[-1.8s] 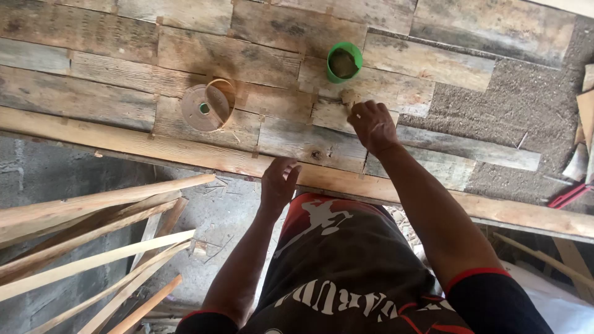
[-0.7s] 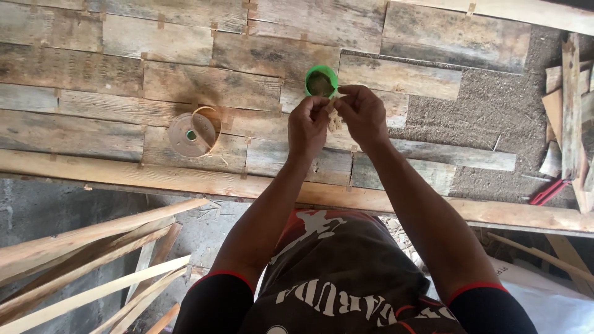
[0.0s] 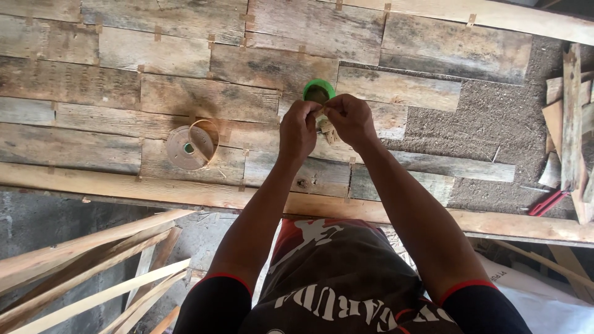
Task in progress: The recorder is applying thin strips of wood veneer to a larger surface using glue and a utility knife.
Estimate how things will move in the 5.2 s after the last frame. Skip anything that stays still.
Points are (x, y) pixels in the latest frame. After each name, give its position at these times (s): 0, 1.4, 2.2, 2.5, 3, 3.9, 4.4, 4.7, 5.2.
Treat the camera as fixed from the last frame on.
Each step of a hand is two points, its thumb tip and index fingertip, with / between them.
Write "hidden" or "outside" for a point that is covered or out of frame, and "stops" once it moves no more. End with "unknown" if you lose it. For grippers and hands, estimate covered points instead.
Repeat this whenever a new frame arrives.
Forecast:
small strip of brown tape: (323, 108) (324, 103) (323, 100) (325, 101) (323, 102) (321, 99) (359, 129) (406, 148) (428, 173)
left hand: (314, 113)/(318, 106) (318, 94)/(295, 93) (315, 97)/(305, 82) (318, 99)/(306, 84) (318, 101)/(305, 87) (316, 98)/(301, 83) (357, 130)/(342, 117) (375, 174)/(373, 170) (370, 196)/(374, 182)
right hand: (328, 110)/(329, 108) (330, 101)/(347, 93) (333, 99)/(345, 91) (332, 98)/(344, 89) (354, 108)/(350, 88) (344, 106)/(336, 94) (367, 125)/(367, 127) (410, 144)/(410, 145) (436, 169)/(434, 170)

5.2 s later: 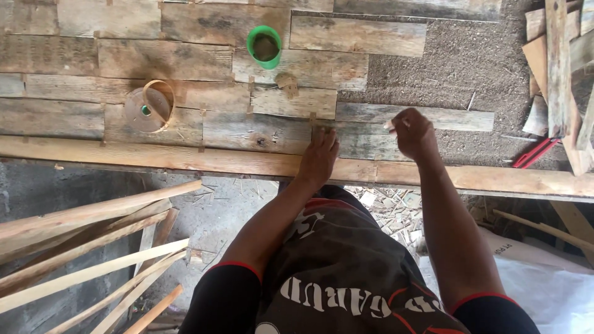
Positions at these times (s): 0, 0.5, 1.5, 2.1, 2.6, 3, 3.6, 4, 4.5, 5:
small strip of brown tape: (389, 125) (349, 124) (336, 119) (334, 120) (334, 121) (335, 118) stops
left hand: (333, 157)/(336, 141) (332, 156)/(337, 140) (330, 157)/(336, 139) (332, 157)/(335, 142) (331, 158)/(333, 141) (331, 157)/(333, 143) (331, 155)/(333, 142) (329, 155)/(334, 144) (324, 152)/(332, 140) (312, 145)/(321, 131)
right hand: (396, 119)/(396, 122) (351, 119)/(353, 122) (337, 113)/(337, 114) (335, 114)/(336, 115) (336, 116)/(336, 117) (336, 111)/(347, 109) (330, 110)/(349, 113) (336, 114)/(346, 109) (346, 114)/(344, 113) (432, 162)/(432, 162)

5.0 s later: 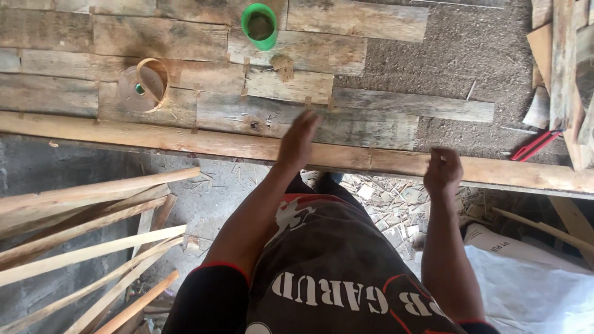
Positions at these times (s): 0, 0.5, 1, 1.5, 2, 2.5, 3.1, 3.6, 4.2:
left hand: (309, 131)/(318, 116) (302, 176)/(283, 151) (302, 189)/(286, 155) (286, 188)/(284, 157) (280, 182)/(278, 160) (299, 187)/(284, 163) (308, 188)/(286, 164) stops
right hand: (432, 150)/(433, 151) (436, 182)/(439, 180) (436, 190)/(439, 184) (436, 182)/(437, 179) (453, 161)/(455, 157) (524, 136)/(549, 123) (537, 125)/(560, 116) (567, 129)/(562, 134) (559, 129)/(556, 126)

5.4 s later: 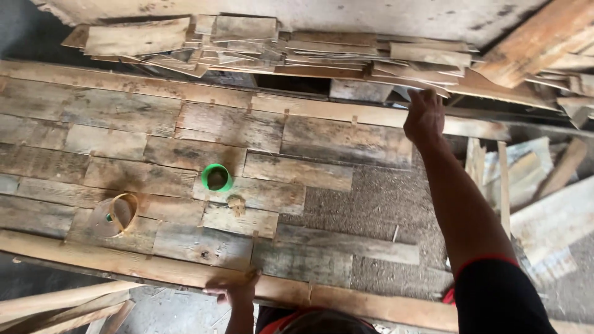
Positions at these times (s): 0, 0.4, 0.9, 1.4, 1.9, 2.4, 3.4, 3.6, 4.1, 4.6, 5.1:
bunch of thin veneer strips: (390, 53) (387, 48) (384, 45) (383, 47) (380, 47) (385, 49) (385, 54) (382, 52) (380, 54) (376, 52) (376, 48)
left hand: (265, 283)/(227, 275) (265, 279)/(220, 282) (261, 284)/(219, 286) (262, 283)/(217, 287) (260, 275)/(211, 282) (254, 272)/(205, 290) (252, 277)/(204, 295) (253, 280)/(204, 295) (254, 278)/(212, 277) (254, 286)/(212, 282) (254, 283)/(209, 287)
right hand: (412, 104)/(408, 91) (385, 71)/(373, 65) (380, 50)/(371, 43) (370, 64)/(373, 57) (404, 57)/(392, 53) (430, 57)/(429, 54) (408, 61)/(418, 62) (419, 58)/(422, 52) (429, 49)/(424, 54) (383, 71)/(385, 53) (366, 51)/(368, 51)

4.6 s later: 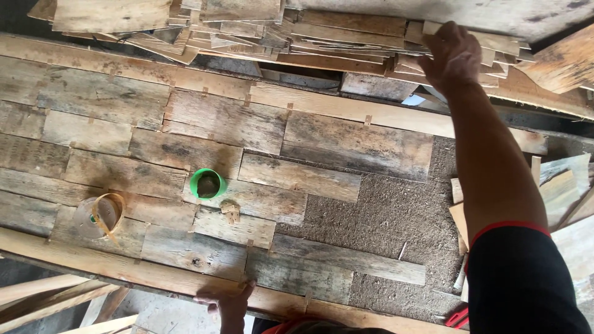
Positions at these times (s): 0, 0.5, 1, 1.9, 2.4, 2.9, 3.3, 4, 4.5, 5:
bunch of thin veneer strips: (411, 37) (412, 29) (411, 26) (413, 29) (417, 40) (420, 29) (420, 31) (418, 34) (419, 26) (415, 33)
left hand: (255, 288)/(212, 283) (255, 286)/(208, 290) (253, 281)/(201, 296) (255, 290)/(210, 293) (257, 299)/(210, 302) (262, 310)/(214, 309) (258, 291)/(218, 289) (252, 291)/(215, 302) (254, 293)/(210, 296) (260, 293)/(213, 298)
right hand: (418, 63)/(424, 39) (398, 33)/(401, 33) (404, 24)/(404, 29) (413, 16)/(412, 20) (397, 56)/(405, 42) (416, 29)/(415, 19) (425, 33)/(421, 13) (398, 47)/(403, 30) (411, 36)/(414, 29) (404, 48)/(405, 25)

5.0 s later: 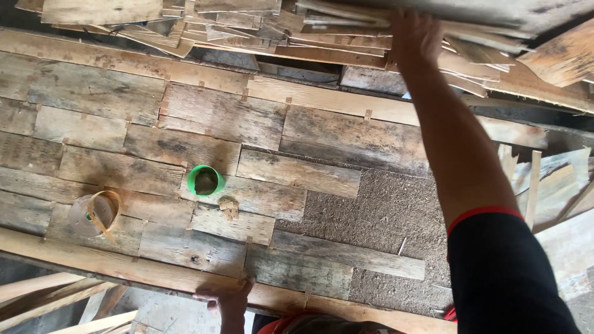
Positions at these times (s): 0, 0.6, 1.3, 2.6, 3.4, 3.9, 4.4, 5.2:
bunch of thin veneer strips: (413, 24) (413, 33) (412, 40) (414, 42) (413, 39) (416, 39) (412, 35) (417, 37)
left hand: (255, 289)/(208, 295) (252, 286)/(215, 292) (257, 279)/(213, 283) (256, 287)/(208, 283) (254, 289)/(209, 295) (259, 285)/(206, 284) (258, 293)/(218, 288) (255, 278)/(209, 278)
right hand: (402, 40)/(403, 16) (397, 48)/(403, 23) (397, 74)/(401, 40) (422, 54)/(432, 49) (417, 49)/(413, 28) (417, 50)/(420, 27) (416, 32)/(417, 13) (449, 73)/(459, 26)

